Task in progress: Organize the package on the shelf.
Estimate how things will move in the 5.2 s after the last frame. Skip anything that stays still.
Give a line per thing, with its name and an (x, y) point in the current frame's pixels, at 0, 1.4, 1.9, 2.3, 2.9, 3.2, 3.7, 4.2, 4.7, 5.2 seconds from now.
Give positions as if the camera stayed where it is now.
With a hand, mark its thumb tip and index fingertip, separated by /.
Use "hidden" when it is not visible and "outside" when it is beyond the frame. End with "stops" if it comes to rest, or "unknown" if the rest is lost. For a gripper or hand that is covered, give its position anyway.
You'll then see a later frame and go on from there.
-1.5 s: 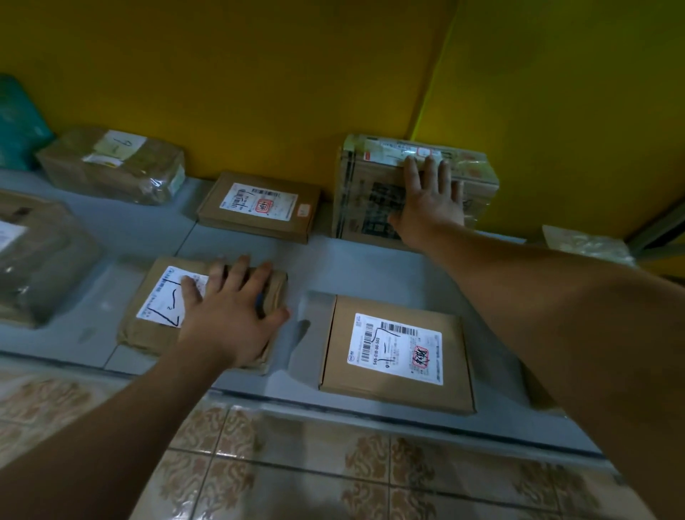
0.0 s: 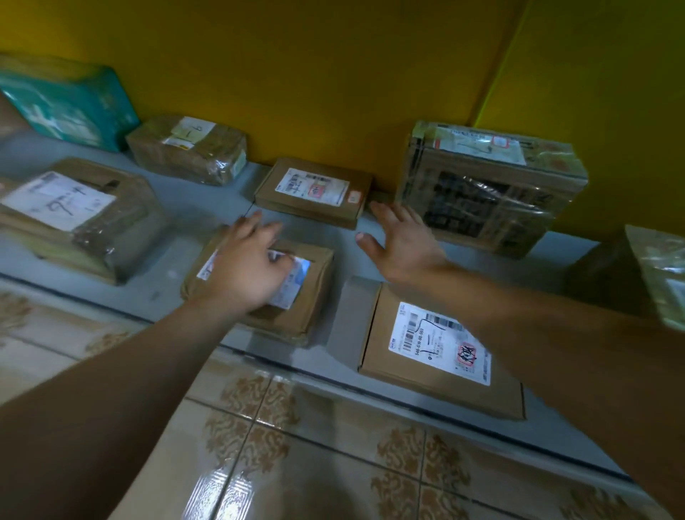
left hand: (289, 248)/(279, 213) (131, 216)/(125, 190) (131, 221)/(123, 183) (131, 217)/(123, 182) (130, 205)/(124, 170) (57, 163)/(58, 148) outside (9, 207)/(3, 184) (13, 195)/(8, 177) (15, 191)/(13, 168)
right hand: (359, 231)/(373, 198) (250, 287)/(288, 231) (270, 208)/(303, 180) (265, 202)/(302, 199) (267, 212)/(294, 185) (161, 158)/(194, 132) (44, 185)/(98, 155) (31, 191)/(97, 161) (34, 184)/(101, 162) (131, 153)/(169, 128)

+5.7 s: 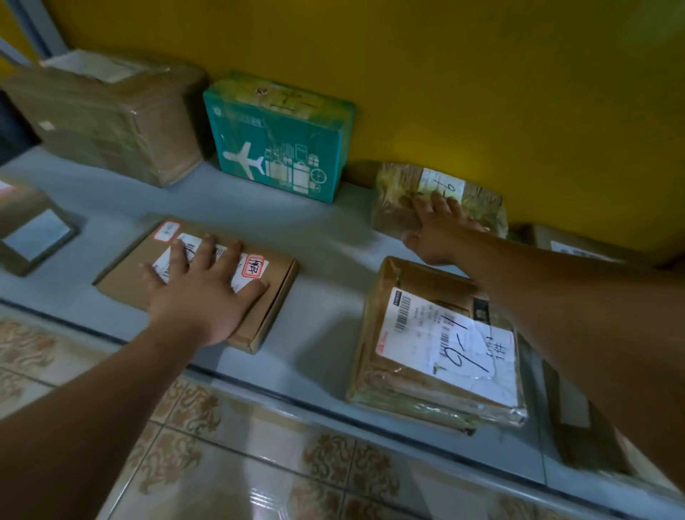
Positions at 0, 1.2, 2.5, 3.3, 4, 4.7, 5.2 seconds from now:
flat cardboard box with white label and red stickers: (198, 281) (200, 283) (213, 285) stops
left hand: (262, 273)/(237, 235) (260, 272)/(233, 224) outside outside outside (16, 178)/(7, 152) (22, 172)/outside
right hand: (403, 233)/(417, 191) (355, 158)/(338, 109) outside/(68, 140) outside (58, 119)/(67, 59) (77, 110)/(94, 92) (74, 126)/(83, 90)

